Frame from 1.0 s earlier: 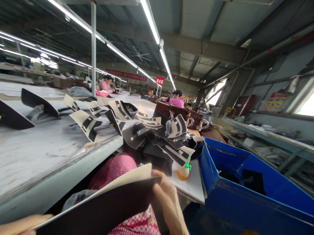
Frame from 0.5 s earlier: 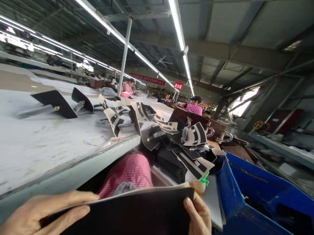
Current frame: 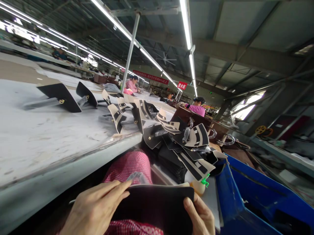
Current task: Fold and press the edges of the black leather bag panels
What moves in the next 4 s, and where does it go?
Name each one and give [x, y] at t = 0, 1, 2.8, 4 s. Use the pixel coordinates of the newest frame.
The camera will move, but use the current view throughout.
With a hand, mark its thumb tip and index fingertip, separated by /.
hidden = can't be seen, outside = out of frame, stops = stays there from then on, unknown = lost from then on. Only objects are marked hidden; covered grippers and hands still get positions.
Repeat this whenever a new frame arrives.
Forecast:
black leather bag panel with cream backing: [140, 205] [150, 212] [174, 220] [140, 195]
left hand: [128, 194]/[132, 184] [142, 195]/[145, 187] [181, 197]/[180, 193] [125, 170]/[136, 158]

